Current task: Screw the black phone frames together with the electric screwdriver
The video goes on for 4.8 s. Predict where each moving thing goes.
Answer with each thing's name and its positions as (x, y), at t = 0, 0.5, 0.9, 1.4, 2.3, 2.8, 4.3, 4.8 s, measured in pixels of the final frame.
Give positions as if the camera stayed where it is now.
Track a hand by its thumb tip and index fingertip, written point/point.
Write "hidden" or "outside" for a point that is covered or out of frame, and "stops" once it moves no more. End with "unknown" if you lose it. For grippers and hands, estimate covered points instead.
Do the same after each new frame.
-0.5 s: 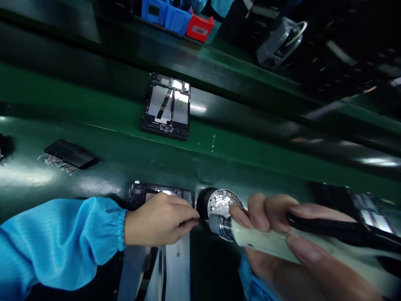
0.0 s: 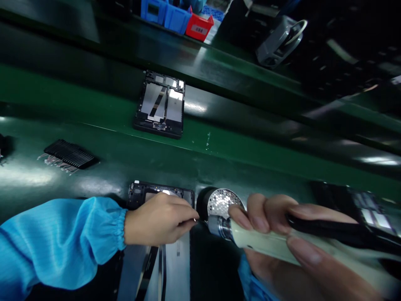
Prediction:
pale green electric screwdriver: (332, 255) (333, 256) (333, 255) (342, 250) (280, 204) (254, 199) (254, 200) (294, 209)
left hand: (197, 221)/(200, 222) (194, 223)/(194, 225) (194, 223)/(195, 223) (186, 207)/(181, 204) (188, 222)/(189, 196) stops
right hand: (291, 237)/(308, 218) (281, 227)/(298, 212) (284, 229)/(299, 214) (279, 221)/(303, 202) (231, 190)/(243, 176) (214, 187)/(226, 175) (213, 187)/(222, 179) (240, 190)/(252, 180)

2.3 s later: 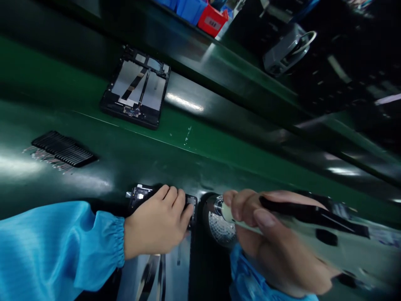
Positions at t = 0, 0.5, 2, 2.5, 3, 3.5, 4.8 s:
pale green electric screwdriver: (326, 239) (285, 225) (281, 223) (325, 237) (352, 228) (336, 220) (332, 285)
right hand: (257, 210)/(275, 198) (233, 202)/(249, 191) (228, 200)/(242, 195) (258, 207)/(274, 198) (269, 196)/(283, 192) (263, 192)/(274, 190) (249, 233)/(270, 228)

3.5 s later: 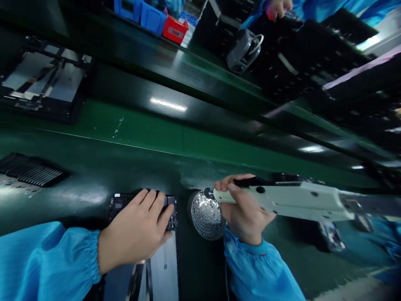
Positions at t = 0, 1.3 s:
pale green electric screwdriver: (285, 200) (265, 261)
right hand: (230, 184)/(238, 181) (208, 226)/(222, 218)

